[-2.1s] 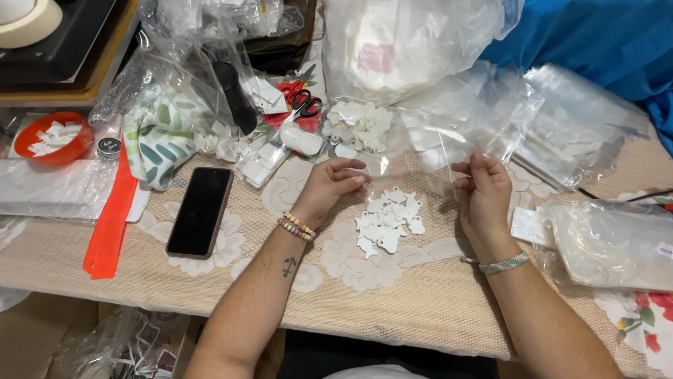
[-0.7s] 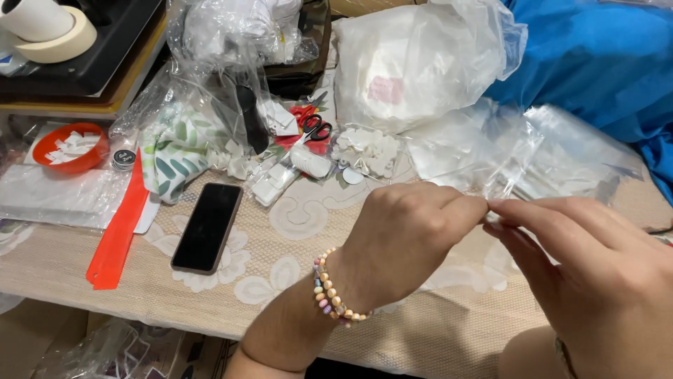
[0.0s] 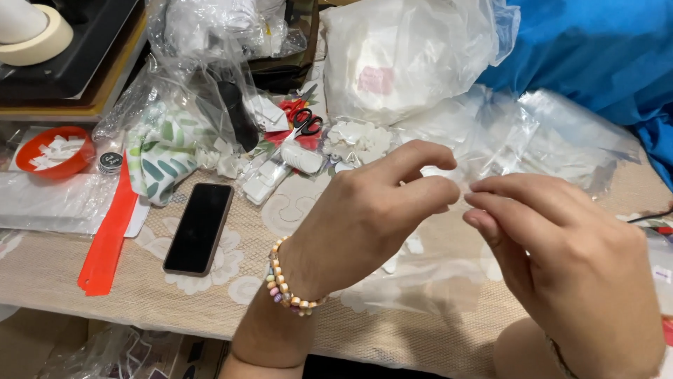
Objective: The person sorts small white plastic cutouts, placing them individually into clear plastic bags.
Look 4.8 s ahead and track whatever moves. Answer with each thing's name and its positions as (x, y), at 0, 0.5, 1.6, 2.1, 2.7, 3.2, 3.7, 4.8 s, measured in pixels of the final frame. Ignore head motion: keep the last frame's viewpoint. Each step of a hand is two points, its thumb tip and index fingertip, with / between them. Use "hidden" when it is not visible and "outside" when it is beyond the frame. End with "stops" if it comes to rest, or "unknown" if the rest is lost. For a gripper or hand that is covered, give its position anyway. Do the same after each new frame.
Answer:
clear plastic bag: (436, 258) (421, 244) (414, 259) (411, 265) (392, 245) (374, 157) (375, 149) (406, 165)
small white plastic cutouts: hidden hidden hidden hidden hidden (405, 217) (408, 213) (429, 166)
left hand: (443, 197)/(441, 198) (418, 282)/(377, 262) (408, 253)/(381, 210) (415, 267)/(390, 251) (379, 202)/(365, 203) (351, 170)/(330, 171) (349, 164)/(330, 166) (393, 197)/(374, 197)
right hand: (475, 214)/(476, 201) (446, 227)/(454, 217) (445, 258)/(442, 256) (463, 256)/(445, 253) (471, 158)/(461, 138) (395, 232)/(393, 205) (400, 215)/(397, 202) (430, 167)/(434, 157)

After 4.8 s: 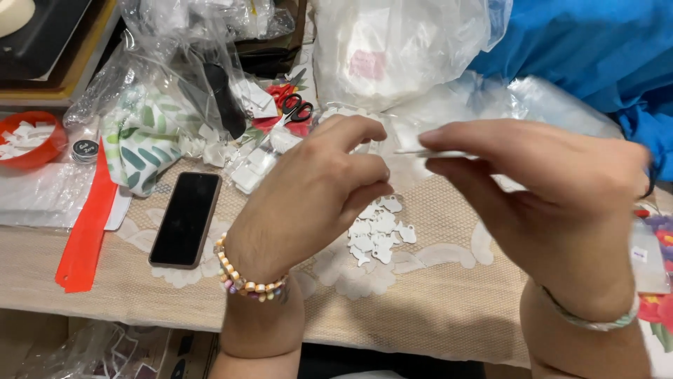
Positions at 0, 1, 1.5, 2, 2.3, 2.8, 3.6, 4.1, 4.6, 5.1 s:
clear plastic bag: (405, 153) (399, 156) (355, 151) (360, 150) (363, 152) (360, 151) (395, 149) (402, 158) stops
bunch of white plastic cutouts: (400, 228) (400, 228) (400, 228) (394, 226) (383, 217) (387, 199) (485, 136) (400, 135) (411, 129) (406, 84)
left hand: (392, 185)/(371, 186) (388, 158)/(366, 165) (359, 132)/(340, 139) (357, 132)/(339, 139) (356, 133)/(338, 139) (355, 133)/(339, 138) (383, 165)/(360, 172) (393, 175)/(371, 179) (396, 171)/(371, 176) (391, 164)/(366, 172)
right hand: (432, 154)/(438, 143) (422, 130)/(424, 108) (402, 250)/(405, 227) (404, 230)/(400, 221) (383, 235)/(386, 219) (394, 204)/(391, 199) (487, 138)/(492, 124) (418, 123)/(412, 124) (410, 135)/(410, 118) (425, 93)/(408, 81)

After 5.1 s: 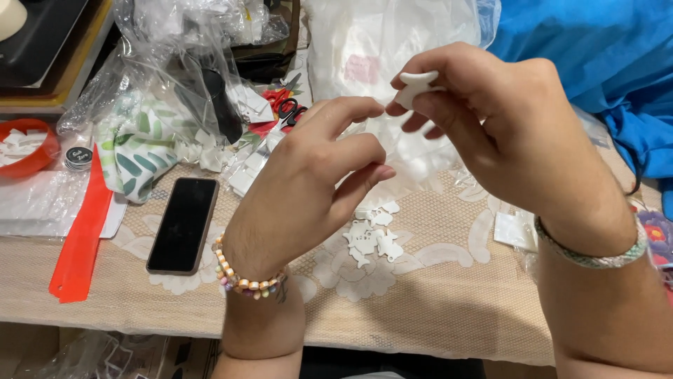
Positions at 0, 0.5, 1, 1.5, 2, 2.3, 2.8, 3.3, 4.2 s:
clear plastic bag: (405, 163) (391, 160) (363, 153) (364, 153) (387, 154) (385, 168) (388, 170) (357, 154) (365, 151)
small stack of white plastic cutouts: (388, 246) (388, 246) (388, 246) (383, 244) (472, 120) (370, 118) (393, 126) hidden hidden
small white plastic cutouts: hidden hidden hidden (381, 209) (381, 209) (381, 209) (381, 209) (381, 209) (437, 145)
left hand: (392, 165)/(368, 174) (376, 150)/(355, 159) (357, 138)/(341, 142) (358, 139)/(340, 143) (375, 155)/(356, 163) (379, 163)/(361, 165) (376, 159)/(356, 166) (355, 136)/(338, 141) (362, 143)/(343, 150)
right hand: (423, 97)/(407, 85) (401, 121)/(397, 97) (389, 270)/(383, 237) (388, 257)/(390, 244) (447, 138)/(458, 114) (388, 126)/(388, 114) (395, 136)/(382, 105) (392, 205)/(392, 188) (433, 160)/(429, 148)

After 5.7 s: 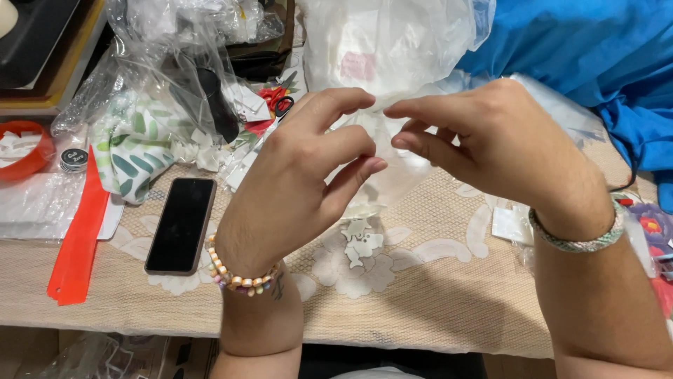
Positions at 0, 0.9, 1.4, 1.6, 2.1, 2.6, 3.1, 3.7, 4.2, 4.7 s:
clear plastic bag: (389, 163) (363, 147) (356, 148) (377, 148) (385, 175) (390, 159) (388, 165) (354, 152) (353, 153) (380, 165)
few white plastic cutouts: (355, 227) (350, 229) (391, 207) (439, 120) (385, 117) (392, 117) (387, 123) hidden hidden hidden
white fish-shaped plastic cutout: (357, 210) (357, 210) (357, 210) (357, 210) (357, 210) (357, 210) (357, 210) (357, 210) (368, 206) (378, 86)
left hand: (380, 156)/(359, 165) (351, 125)/(337, 133) (353, 128)/(337, 133) (370, 145)/(352, 151) (381, 161)/(363, 166) (376, 149)/(357, 154) (375, 150)/(355, 157) (353, 125)/(337, 133) (349, 127)/(333, 134) (373, 151)/(359, 154)
right hand: (400, 139)/(393, 114) (357, 235)/(347, 227) (392, 217)/(385, 201) (430, 127)/(425, 108) (394, 126)/(392, 103) (414, 119)/(402, 101) (395, 132)/(400, 119) (380, 195)/(385, 208) (368, 207)/(376, 206) (388, 100)/(376, 99)

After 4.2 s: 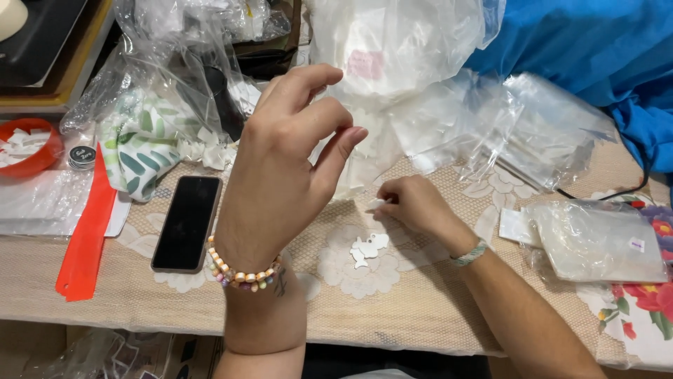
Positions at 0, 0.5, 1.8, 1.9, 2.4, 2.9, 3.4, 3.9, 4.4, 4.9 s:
clear plastic bag: (363, 153) (390, 165) (373, 154) (371, 155) (377, 158) (386, 170) (374, 167) stops
white fish-shaped plastic cutout: (375, 205) (402, 84) hidden hidden hidden hidden hidden hidden hidden hidden
small white plastic cutouts: (367, 248) (367, 248) (361, 243) (359, 244) (453, 169) (391, 118) hidden hidden hidden hidden
white fish-shaped plastic cutout: hidden hidden hidden hidden (350, 258) (350, 258) (350, 258) (350, 259) (381, 246) (396, 254)
white fish-shaped plastic cutout: hidden hidden hidden hidden (387, 247) (387, 247) (389, 244) (390, 242) (391, 241) (399, 198)
left hand: (359, 126)/(342, 133) (383, 150)/(369, 154) (364, 130)/(348, 138) (363, 130)/(347, 138) (374, 145)/(354, 153) (384, 148)/(366, 158) (374, 135)/(356, 141) (373, 134)/(356, 142) (376, 137)/(356, 146) (379, 139)/(357, 150)
right hand: (375, 206)/(383, 205) (400, 99)/(387, 98) (358, 259)/(367, 243) (362, 253)/(366, 243) (439, 184)/(419, 176) (394, 130)/(408, 131) (356, 251)/(360, 247) (359, 262)/(345, 251) (390, 251)/(387, 246) (397, 256)/(390, 254)

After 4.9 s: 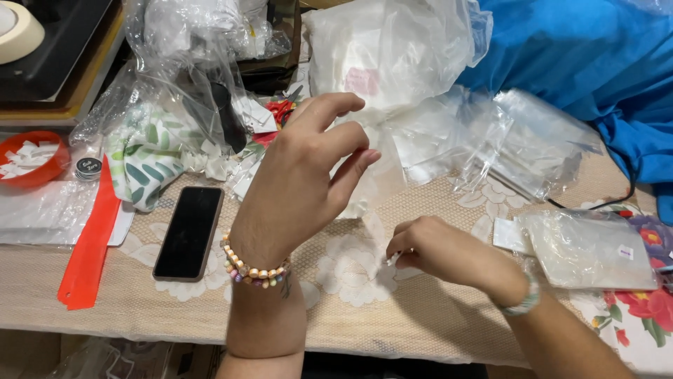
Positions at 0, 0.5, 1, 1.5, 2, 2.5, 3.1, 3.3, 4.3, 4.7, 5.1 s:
clear plastic bag: (373, 174) (388, 175) (380, 182) (381, 182) (378, 172) (363, 174) (401, 192) (408, 202) (383, 216) (381, 221) (387, 257)
white fish-shaped plastic cutout: (392, 259) (390, 99) (370, 132) (372, 134) hidden hidden hidden hidden hidden hidden hidden
white fish-shaped plastic cutout: (395, 205) (415, 77) hidden hidden hidden hidden hidden hidden hidden hidden hidden
left hand: (375, 149)/(354, 159) (383, 157)/(367, 163) (381, 158)/(371, 163) (382, 159)/(369, 164) (381, 153)/(362, 161) (358, 131)/(338, 111) (360, 232)/(382, 180) (386, 234)/(394, 197) (363, 219)/(365, 205) (355, 223)/(359, 216) (364, 253)/(362, 233)
right hand: (395, 263)/(388, 261) (395, 97)/(393, 90) (383, 144)/(371, 142) (390, 146)/(378, 143) (429, 140)/(435, 96) (379, 180)/(373, 176) (440, 145)/(418, 142) (440, 139)/(416, 146) (411, 211)/(408, 201) (403, 236)/(407, 230) (410, 257)/(412, 243)

